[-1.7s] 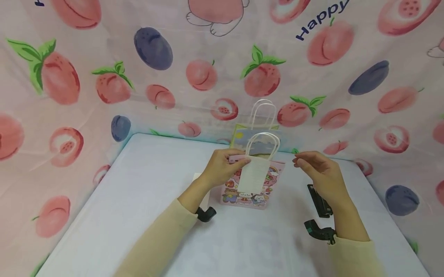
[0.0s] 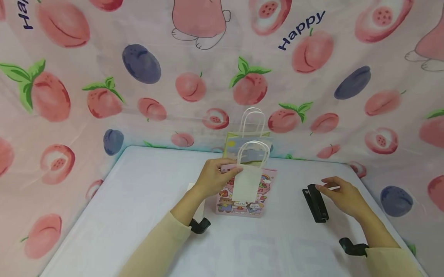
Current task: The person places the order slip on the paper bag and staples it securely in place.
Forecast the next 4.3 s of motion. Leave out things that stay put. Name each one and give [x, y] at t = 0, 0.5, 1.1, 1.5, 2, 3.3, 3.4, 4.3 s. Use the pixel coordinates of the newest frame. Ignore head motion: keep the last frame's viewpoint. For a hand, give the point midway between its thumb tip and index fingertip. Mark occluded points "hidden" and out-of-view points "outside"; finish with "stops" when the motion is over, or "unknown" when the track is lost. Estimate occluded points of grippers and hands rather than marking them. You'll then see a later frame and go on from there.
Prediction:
black stapler: [316, 203] [316, 203] [316, 202] [316, 203] [315, 202] [315, 188] [314, 186] [299, 179]
right hand: [319, 182] [319, 189] [318, 192] [317, 192] [316, 194] [311, 183] [310, 183] [291, 181]

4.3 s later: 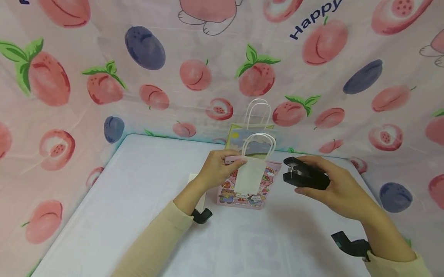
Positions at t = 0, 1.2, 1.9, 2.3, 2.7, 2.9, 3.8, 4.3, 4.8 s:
black stapler: [306, 174] [277, 168] [269, 167] [267, 167] [264, 165] [263, 165] [257, 163] stops
right hand: [297, 177] [274, 172] [266, 171] [265, 169] [263, 168] [264, 168] [261, 166] stops

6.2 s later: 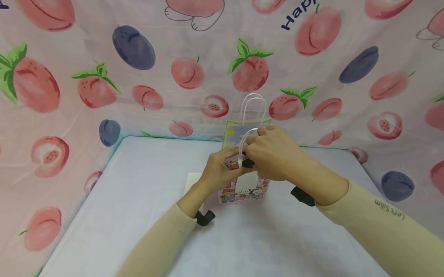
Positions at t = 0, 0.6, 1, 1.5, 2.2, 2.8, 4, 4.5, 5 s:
black stapler: [250, 161] [251, 161] [252, 162] [263, 162] [293, 150] hidden [335, 159] [318, 162] [309, 170]
left hand: [252, 161] [251, 161] [250, 161] [245, 156] [245, 159] stops
right hand: [254, 160] [255, 161] [254, 163] [257, 161] [278, 161] [296, 163] [305, 162] [307, 163] [308, 169]

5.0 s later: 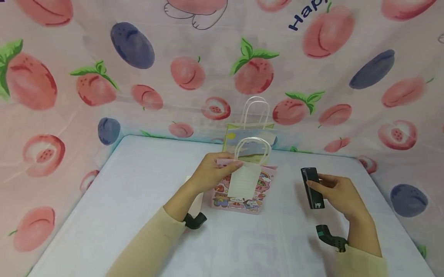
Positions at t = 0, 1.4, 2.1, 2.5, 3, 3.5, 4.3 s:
black stapler: [313, 188] [306, 202] [311, 203] [318, 215] stops
left hand: [242, 166] [242, 167] [240, 168] [232, 170] [226, 173] stops
right hand: [312, 177] [310, 190] [315, 190] [313, 180] [282, 174] [270, 178] [271, 177]

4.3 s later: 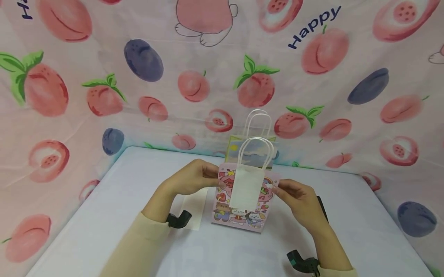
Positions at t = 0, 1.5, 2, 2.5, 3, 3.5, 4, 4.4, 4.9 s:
pink cartoon paper bag: [244, 197] [223, 175] [199, 163] [190, 158] [189, 150] stops
white order slip: [247, 188] [224, 164] [200, 152] [191, 148] [190, 142] stops
left hand: [226, 184] [203, 158] [180, 148] [172, 139] [171, 135] [174, 134] [174, 137] [172, 139] [169, 143]
right hand: [274, 188] [254, 168] [225, 162] [213, 157] [210, 149] [206, 148] [202, 151] stops

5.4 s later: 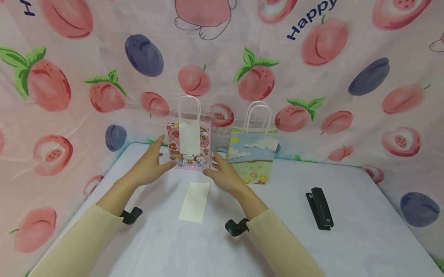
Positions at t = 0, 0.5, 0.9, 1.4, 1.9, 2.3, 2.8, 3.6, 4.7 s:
white order slip: [194, 202] [194, 202] [194, 202] [194, 202] [194, 201] [194, 201] [195, 198] [208, 182] [241, 158]
left hand: [171, 148] [174, 159] [185, 174] [194, 191] [195, 194] [195, 194] [195, 179] [202, 166] [235, 147]
right hand: [209, 159] [211, 168] [212, 176] [209, 185] [207, 187] [207, 186] [209, 181] [222, 165] [254, 150]

